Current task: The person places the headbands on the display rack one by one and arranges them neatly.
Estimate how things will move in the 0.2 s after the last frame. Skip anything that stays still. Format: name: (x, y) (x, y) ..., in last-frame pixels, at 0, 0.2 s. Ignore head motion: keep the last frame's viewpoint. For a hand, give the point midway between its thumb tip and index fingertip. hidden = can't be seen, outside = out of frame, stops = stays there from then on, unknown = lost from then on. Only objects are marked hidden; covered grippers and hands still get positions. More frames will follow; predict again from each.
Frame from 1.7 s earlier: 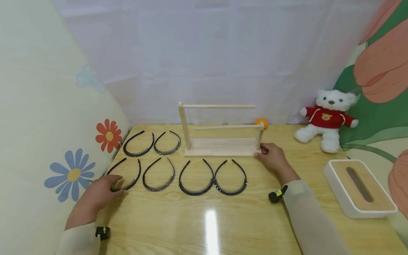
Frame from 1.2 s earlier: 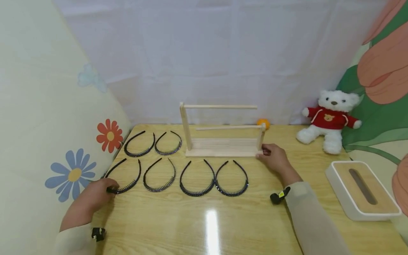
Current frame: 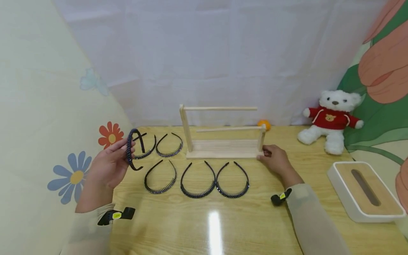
black toothed headband: (133, 149) (143, 134)
left hand: (118, 140) (124, 129)

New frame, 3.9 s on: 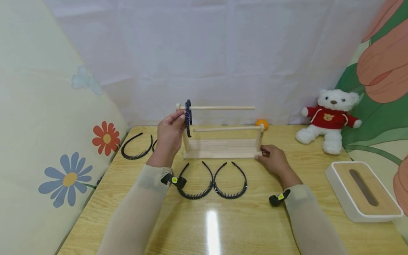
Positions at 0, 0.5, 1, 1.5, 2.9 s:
blue rhinestone headband: (163, 179) (163, 179) (163, 179) (163, 179) (147, 158)
left hand: (173, 113) (173, 113) (157, 125) (143, 175) (133, 149)

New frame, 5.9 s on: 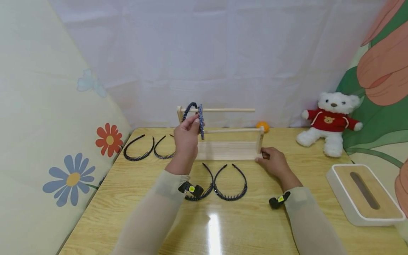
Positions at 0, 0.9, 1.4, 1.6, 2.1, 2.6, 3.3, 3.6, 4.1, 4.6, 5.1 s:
left hand: (187, 117) (186, 116) (187, 116) (186, 116) (185, 138) (182, 179) (178, 194) (176, 196) (174, 195) (175, 195) (176, 188)

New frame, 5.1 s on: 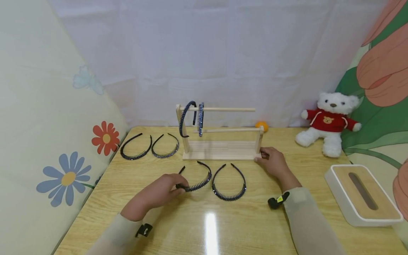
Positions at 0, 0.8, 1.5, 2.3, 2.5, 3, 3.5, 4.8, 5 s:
dark navy toothed headband: (194, 178) (217, 154) (260, 110) (240, 115) (229, 117) (219, 118) (215, 117) stops
left hand: (175, 188) (203, 152) (245, 112) (227, 113) (215, 114) (204, 117) (201, 117) (198, 120) (197, 126)

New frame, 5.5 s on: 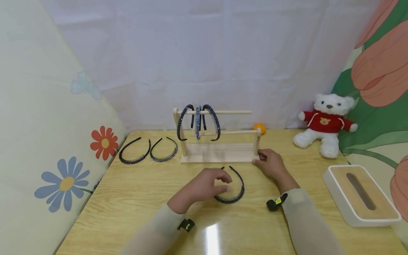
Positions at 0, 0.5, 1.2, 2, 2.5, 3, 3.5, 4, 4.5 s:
dark studded toothed headband: (228, 186) (228, 185) (235, 187) (253, 159) (258, 114) (255, 117) (252, 120) (240, 123) (234, 122)
left hand: (217, 181) (205, 195) (213, 196) (238, 150) (244, 118) (241, 120) (238, 121) (227, 123) (222, 122)

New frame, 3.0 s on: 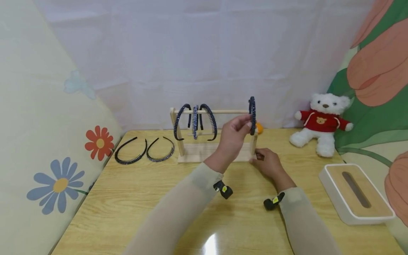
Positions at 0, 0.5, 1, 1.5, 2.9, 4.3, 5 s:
dark studded toothed headband: (252, 116) (249, 120) (237, 122) (231, 122) (223, 120) stops
left hand: (239, 119) (235, 121) (224, 122) (219, 122) (209, 122) (150, 158) (150, 159)

